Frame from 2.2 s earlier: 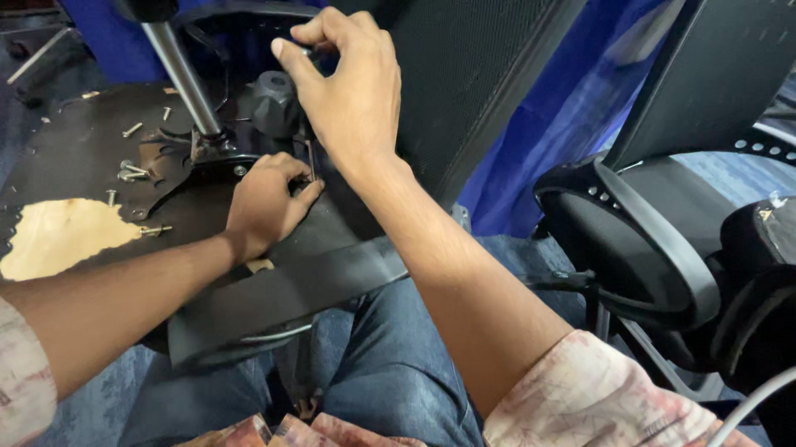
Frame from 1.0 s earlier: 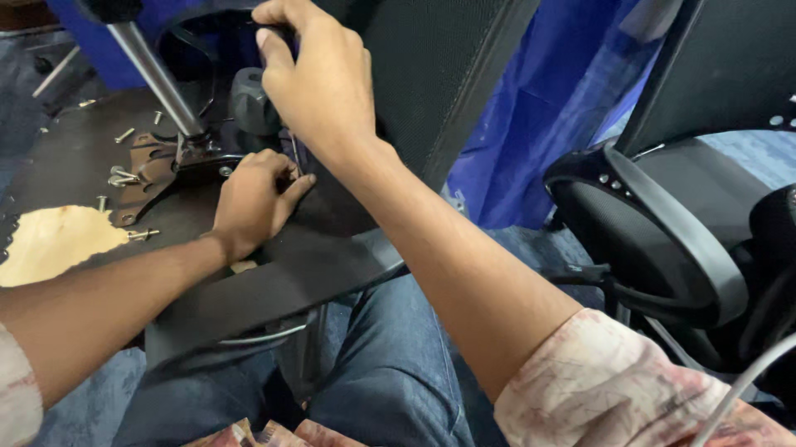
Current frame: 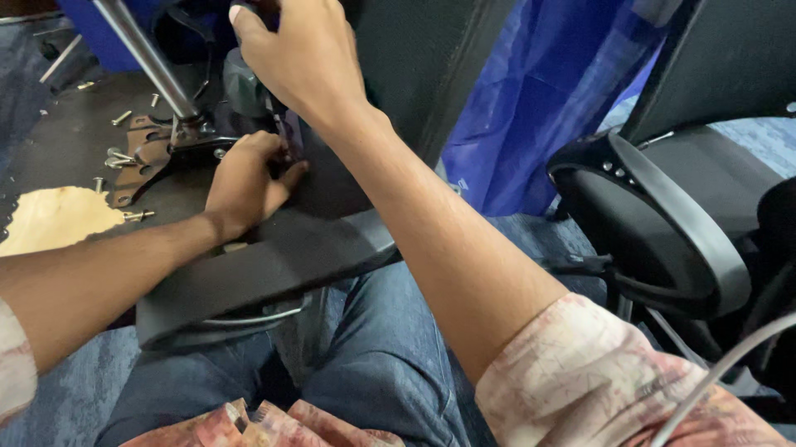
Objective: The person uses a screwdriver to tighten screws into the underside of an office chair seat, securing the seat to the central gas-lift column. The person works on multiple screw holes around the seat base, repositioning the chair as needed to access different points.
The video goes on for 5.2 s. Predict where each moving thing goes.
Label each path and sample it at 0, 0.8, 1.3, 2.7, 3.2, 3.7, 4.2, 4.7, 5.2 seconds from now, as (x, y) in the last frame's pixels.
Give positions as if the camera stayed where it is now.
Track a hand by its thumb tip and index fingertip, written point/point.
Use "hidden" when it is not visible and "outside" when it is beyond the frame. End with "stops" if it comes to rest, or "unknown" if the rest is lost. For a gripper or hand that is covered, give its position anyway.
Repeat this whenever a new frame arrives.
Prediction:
black-handled screwdriver: (276, 99) (281, 100) (273, 97) (258, 90) (298, 86) (309, 115) (303, 116) (304, 119) (299, 123)
right hand: (237, 9)/outside (248, 5)/outside (239, 12)/outside (219, 37)/(233, 14) outside (287, 47)/(300, 24) (283, 44)/(284, 20) (289, 42)/(292, 25) (275, 48)/(283, 38)

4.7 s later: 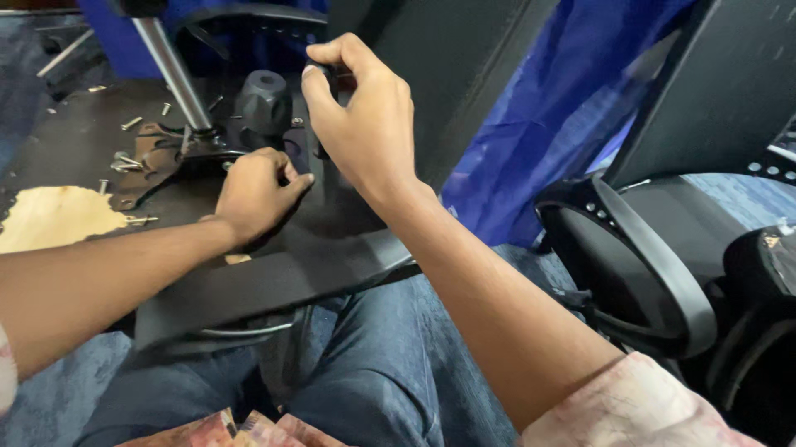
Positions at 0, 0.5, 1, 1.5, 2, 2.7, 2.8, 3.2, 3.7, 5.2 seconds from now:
left hand: (306, 183)/(287, 183) (304, 185)/(288, 186) (304, 183)/(289, 185) (302, 185)/(300, 177) (303, 186)/(300, 178) (301, 183)/(301, 179) (301, 184)/(301, 182) (308, 182)/(289, 185) (302, 183)/(301, 178) (315, 183)/(306, 175)
right hand: (313, 72)/(316, 57) (300, 77)/(308, 68) (301, 69)/(315, 63) (317, 64)/(317, 50) (311, 75)/(308, 49) (289, 79)/(307, 72) (294, 85)/(308, 77) (292, 87)/(313, 79) (296, 86)/(309, 80) (319, 86)/(333, 67)

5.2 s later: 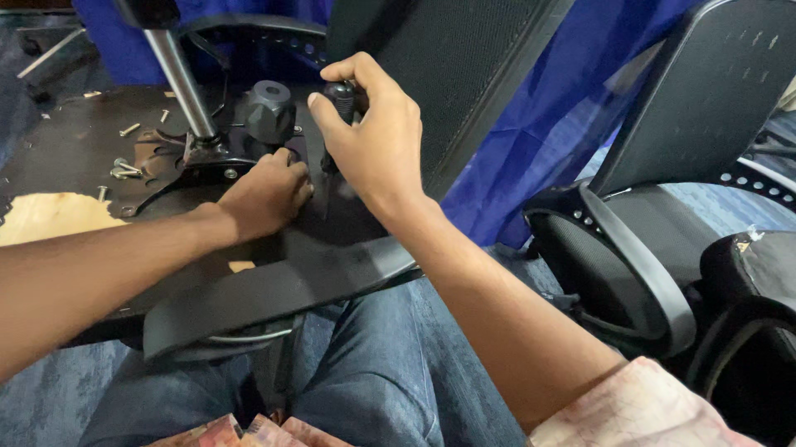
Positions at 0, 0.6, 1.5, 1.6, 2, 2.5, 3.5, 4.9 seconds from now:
black-handled screwdriver: (330, 155) (334, 152) (321, 133) (319, 134) (311, 134) stops
right hand: (318, 95)/(332, 77) (328, 101)/(341, 75) (324, 90)/(336, 60) (320, 89)/(334, 60) (295, 92)/(313, 64) (282, 94)/(304, 76) (293, 75)/(311, 63) (278, 66)/(302, 61)

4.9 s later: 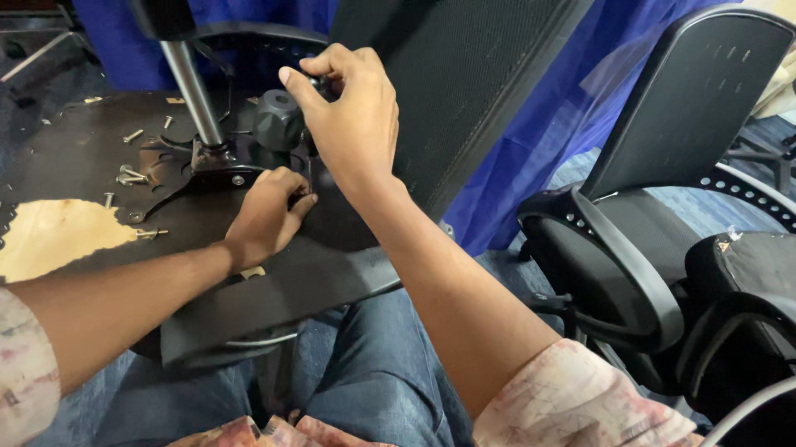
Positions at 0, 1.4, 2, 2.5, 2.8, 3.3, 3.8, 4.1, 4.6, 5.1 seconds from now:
black-handled screwdriver: (312, 139) (323, 151) (333, 155) (340, 156) (340, 155) (332, 157) (338, 161) (337, 157) (328, 165) (352, 170)
black office chair with torn seat lining: (236, 180) (247, 178) (249, 174) (253, 173) (257, 174) (255, 181) (260, 182) (262, 194) (268, 203) (278, 193)
left hand: (312, 201)/(307, 195) (316, 195)/(309, 191) (322, 192)/(312, 185) (327, 195)/(315, 188) (330, 194)/(318, 190) (324, 199)/(326, 191) (329, 204)/(322, 197) (333, 211)/(328, 207) (346, 225)/(351, 206) (348, 221)/(354, 208)
right hand: (287, 73)/(310, 68) (305, 89)/(321, 83) (319, 89)/(337, 82) (337, 101)/(351, 95) (325, 96)/(341, 90) (312, 101)/(327, 96) (325, 103)/(342, 104) (322, 98)/(340, 99) (302, 111)/(322, 108) (330, 106)/(348, 105)

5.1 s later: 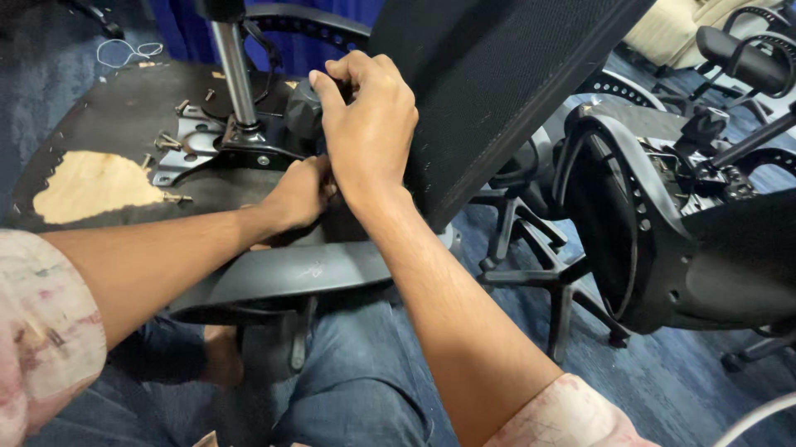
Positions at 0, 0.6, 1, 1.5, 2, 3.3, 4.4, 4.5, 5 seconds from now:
left hand: (329, 191)/(335, 179) (332, 196)/(331, 188) (343, 200)/(341, 192) (340, 195)/(331, 187) (335, 195)/(329, 190) (332, 201)/(321, 192) stops
right hand: (317, 76)/(334, 76) (316, 68)/(338, 66) (316, 67)/(336, 63) (342, 73)/(353, 67) (337, 69)/(347, 56) (325, 70)/(347, 70) (322, 64)/(333, 57) (328, 60)/(332, 49) (323, 60)/(338, 51)

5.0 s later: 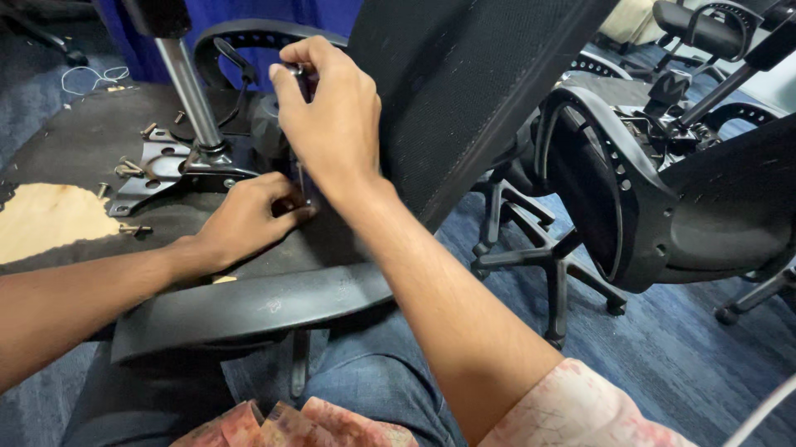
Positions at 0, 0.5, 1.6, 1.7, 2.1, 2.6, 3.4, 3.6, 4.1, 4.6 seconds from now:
black-handled screwdriver: (298, 143) (311, 138) (317, 151) (319, 151) (319, 146) (321, 147) (326, 150) stops
left hand: (307, 216)/(298, 206) (303, 214)/(303, 204) (305, 191)/(296, 193) (305, 196)/(303, 193) (310, 199)/(294, 198) (307, 203)/(294, 200) (309, 210)/(309, 203) stops
right hand: (273, 64)/(288, 53) (294, 67)/(310, 44) (304, 79)/(320, 72) (309, 78)/(323, 71) (301, 83)/(318, 76) (302, 80)/(317, 77) (312, 81)/(323, 76) (323, 75)/(324, 66) (320, 74)/(332, 79) (324, 79)/(334, 77)

